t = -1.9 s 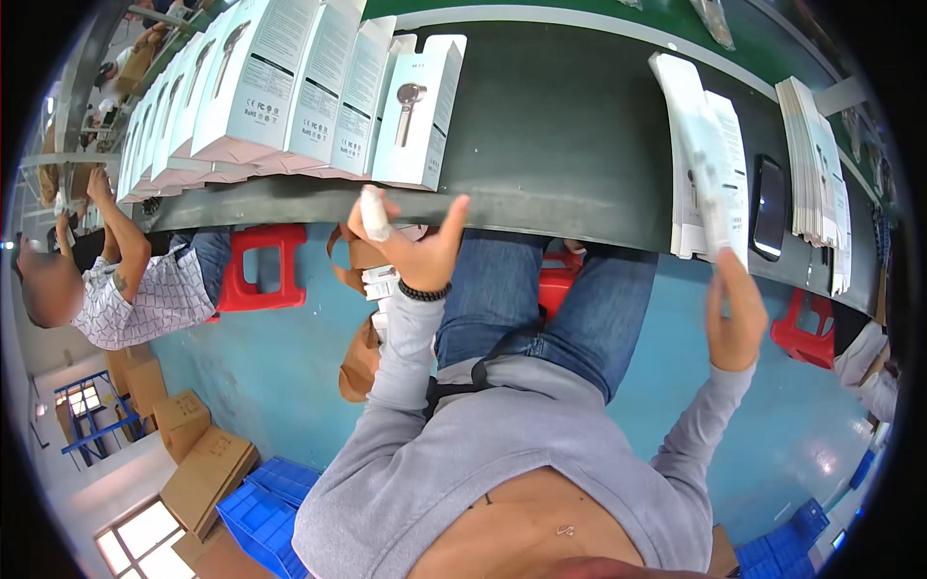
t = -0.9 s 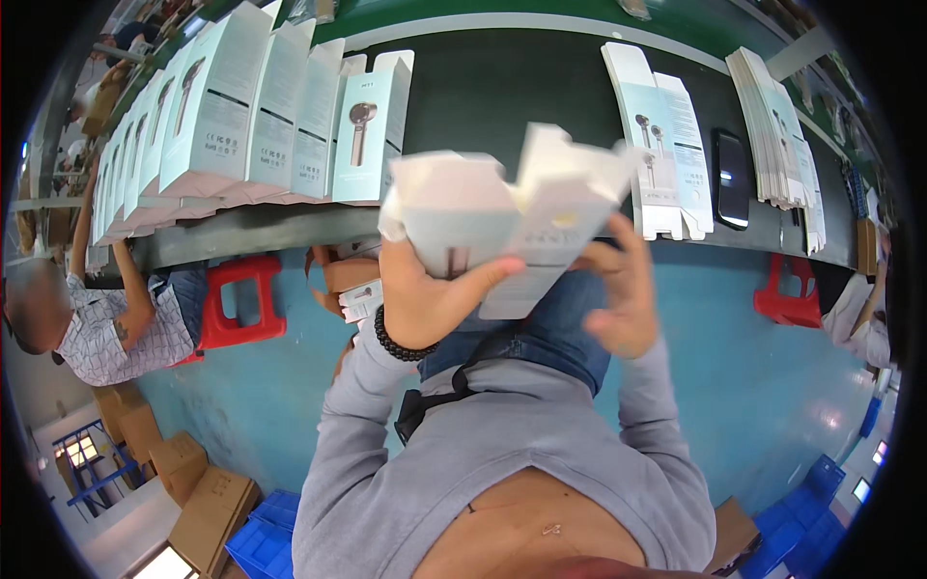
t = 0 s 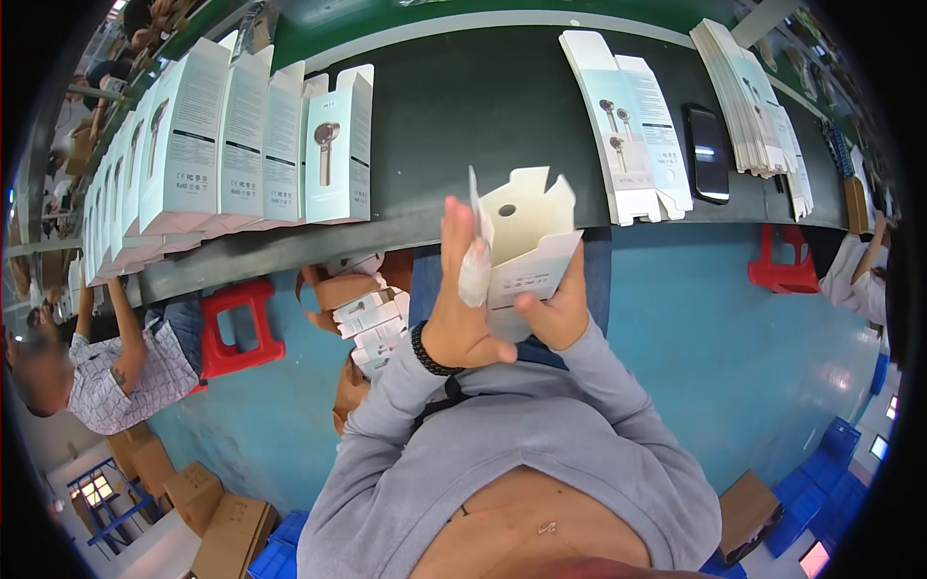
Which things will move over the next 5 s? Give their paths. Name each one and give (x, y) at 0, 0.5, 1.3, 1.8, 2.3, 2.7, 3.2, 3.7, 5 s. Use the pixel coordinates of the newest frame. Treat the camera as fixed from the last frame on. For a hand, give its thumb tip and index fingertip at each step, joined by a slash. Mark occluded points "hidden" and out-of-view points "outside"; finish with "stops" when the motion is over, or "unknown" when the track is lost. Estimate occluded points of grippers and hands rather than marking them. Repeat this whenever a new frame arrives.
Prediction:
light blue microphone box: (524, 253) (518, 276) (501, 273) (500, 279) (460, 302) (331, 179) (305, 151) (312, 141) (305, 143)
light blue microphone box: (627, 133) (627, 133) (627, 133) (627, 133) (627, 133) (627, 133) (627, 133) (627, 133) (538, 244)
left hand: (517, 350)/(466, 214) (531, 291)/(517, 237) (515, 297)/(425, 223) (544, 332)/(454, 246) (519, 390)/(341, 269) (356, 277)/(218, 260) (355, 215)/(271, 226) (353, 220)/(263, 239) (533, 303)/(596, 260)
right hand: (510, 312)/(554, 208) (529, 306)/(541, 231) (527, 283)/(516, 258) (509, 278)/(501, 240) (483, 336)/(498, 224) (443, 218)/(436, 146) (341, 195)/(350, 145) (383, 194)/(382, 144) (662, 270)/(655, 265)

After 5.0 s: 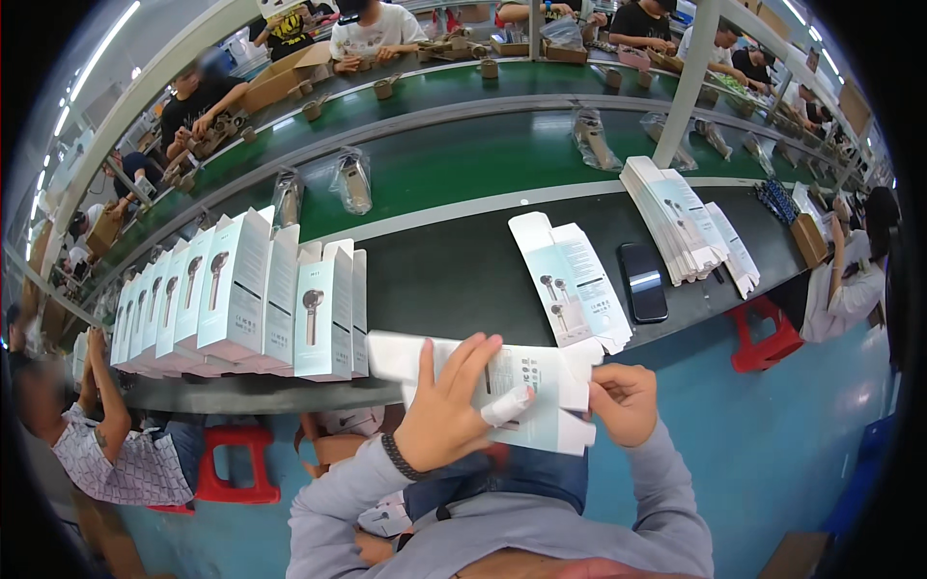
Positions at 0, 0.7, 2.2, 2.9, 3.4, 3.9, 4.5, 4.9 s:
light blue microphone box: (500, 391) (504, 402) (486, 409) (468, 415) (465, 417) (447, 416) (418, 411) (285, 318)
left hand: (499, 434)/(534, 391) (478, 430)/(466, 374) (479, 411)/(469, 382) (508, 439)/(483, 386) (488, 428)/(458, 368) (463, 441)/(449, 387) (400, 446)/(369, 383) (338, 363)/(263, 365)
right hand: (589, 387)/(584, 385) (520, 401)/(520, 378) (509, 412)/(507, 380) (482, 417)/(484, 388) (465, 449)/(483, 372) (459, 456)/(465, 384) (474, 439)/(468, 377) (460, 394)/(451, 364)

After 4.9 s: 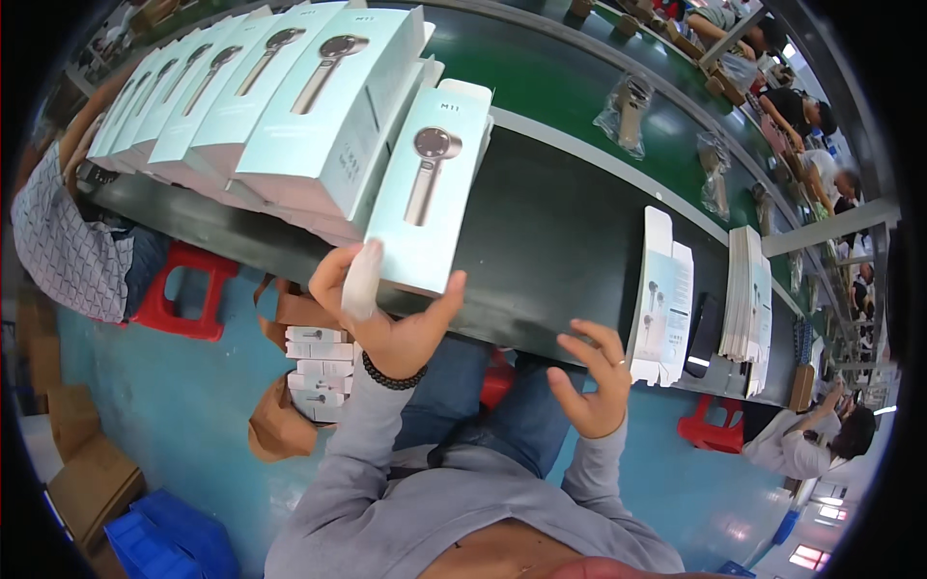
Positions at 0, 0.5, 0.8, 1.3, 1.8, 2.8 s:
light blue microphone box: (427, 185) (452, 171) stops
light blue microphone box: (660, 301) (660, 322) (681, 329) (574, 395) (592, 387) (566, 399)
left hand: (453, 275)/(358, 245) (491, 305)/(419, 323) (580, 407)/(595, 388) (569, 428)/(610, 360) (565, 435)/(585, 374) (579, 434)/(597, 376)
right hand: (561, 371)/(573, 338) (616, 400)/(639, 368) (671, 410)/(675, 400) (663, 419)/(662, 395) (615, 398)/(621, 362) (562, 435)/(601, 357)

